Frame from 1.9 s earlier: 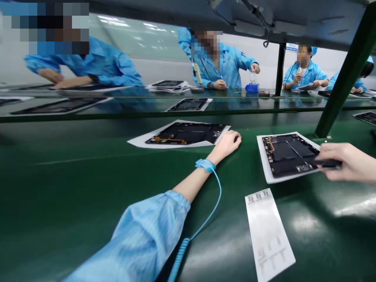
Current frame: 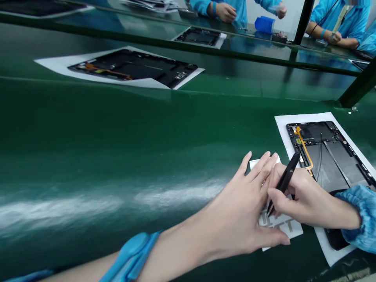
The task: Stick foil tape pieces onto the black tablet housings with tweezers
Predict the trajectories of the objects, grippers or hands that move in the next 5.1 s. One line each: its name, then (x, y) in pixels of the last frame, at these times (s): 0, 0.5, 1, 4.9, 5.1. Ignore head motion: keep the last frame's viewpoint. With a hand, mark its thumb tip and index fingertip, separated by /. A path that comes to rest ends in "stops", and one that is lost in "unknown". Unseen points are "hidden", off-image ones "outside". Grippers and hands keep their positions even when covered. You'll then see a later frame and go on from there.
black tweezers: (284, 183) (283, 183) (301, 174) outside outside
small foil tape piece: hidden hidden (285, 220) (334, 223) (333, 223)
left hand: (288, 248)/(288, 166) (288, 248)/(290, 166) (287, 233)/(287, 164) unknown
right hand: (268, 196)/(280, 200) (267, 194)/(279, 203) (279, 181)/(290, 187) (346, 218)/(355, 242) (345, 215)/(353, 243)

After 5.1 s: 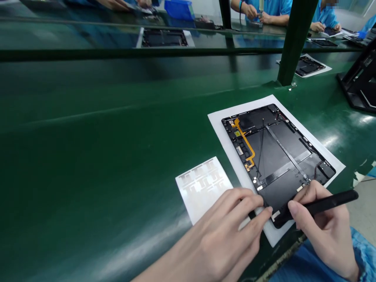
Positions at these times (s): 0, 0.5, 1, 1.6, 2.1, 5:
black tweezers: (320, 206) (319, 205) (322, 215) (311, 200) (309, 203) hidden
left hand: (256, 222)/(274, 215) (263, 222)/(276, 218) (265, 221)/(276, 217) (261, 230)/(275, 233) (263, 232)/(274, 234) (166, 112)/(165, 102)
right hand: (288, 199)/(299, 223) (287, 199)/(297, 224) (285, 214)/(291, 227) (287, 210)/(291, 214) (280, 213)/(287, 215) unknown

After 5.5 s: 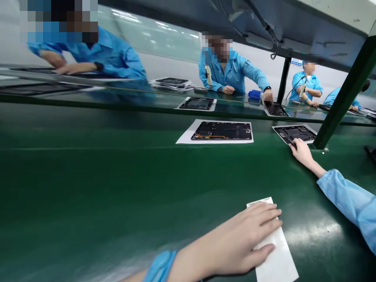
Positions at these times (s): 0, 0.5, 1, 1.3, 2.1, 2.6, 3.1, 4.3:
black tablet housing on white paper: (295, 134) (294, 132) (290, 132) (286, 131) (309, 200) (314, 203) stops
black tweezers: hidden hidden hidden hidden (353, 243) outside (297, 203) (321, 203)
left hand: (273, 248)/(284, 229) (270, 246)/(283, 234) (270, 245)/(285, 234) (269, 244)/(284, 233) (270, 235)/(279, 220) (280, 272)/(279, 213) (281, 258)/(282, 214) (282, 262)/(283, 214)
right hand: (286, 146)/(289, 144) (282, 139)/(284, 137) (274, 140)/(276, 136) (274, 136)/(277, 133) (355, 239)/(346, 243) (363, 222)/(347, 226) (283, 205)/(287, 210) (309, 204)/(314, 215)

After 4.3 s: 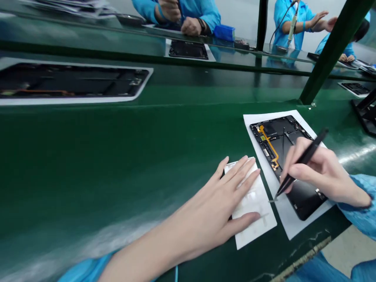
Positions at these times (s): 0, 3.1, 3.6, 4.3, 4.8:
black tweezers: (301, 163) (334, 208) (336, 211) (335, 208) (345, 226)
small foil tape piece: (273, 201) (291, 213) (292, 212) stops
right hand: (285, 167)/(292, 175) (309, 198)/(314, 216) (308, 203)/(311, 217) (311, 198)/(317, 220) (309, 210)/(317, 227)

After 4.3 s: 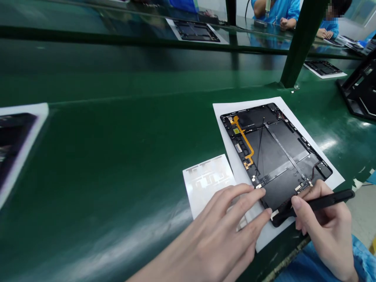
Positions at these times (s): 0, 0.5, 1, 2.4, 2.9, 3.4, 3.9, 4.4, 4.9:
black tweezers: (317, 204) (327, 223) (324, 221) (317, 192) (313, 197) (312, 194) (320, 185) (310, 192) (310, 188)
left hand: (244, 226)/(270, 216) (249, 226)/(271, 217) (249, 225)/(271, 218) (258, 233)/(272, 220) (256, 243)/(274, 225) (245, 234)/(272, 224) (245, 234)/(272, 223) (257, 231)/(273, 225) (257, 231)/(273, 226)
right hand: (293, 196)/(299, 219) (290, 210)/(299, 228) (288, 216)/(295, 228) (301, 193)/(302, 200) (292, 200)/(295, 203) (292, 197)/(294, 200) (301, 184)/(300, 190) (288, 196)/(291, 200) (293, 188)/(295, 197)

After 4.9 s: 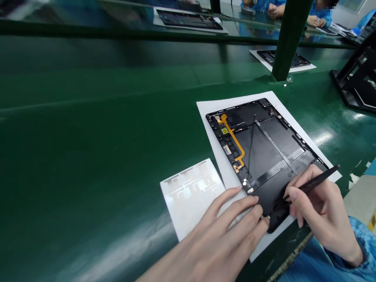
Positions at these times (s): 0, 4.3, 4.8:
black tablet housing on white paper: (284, 59) (235, 62) (222, 113)
black tweezers: (305, 190) hidden (320, 163)
left hand: (251, 242)/(269, 231) (212, 48)/(215, 57) (235, 138)/(241, 138)

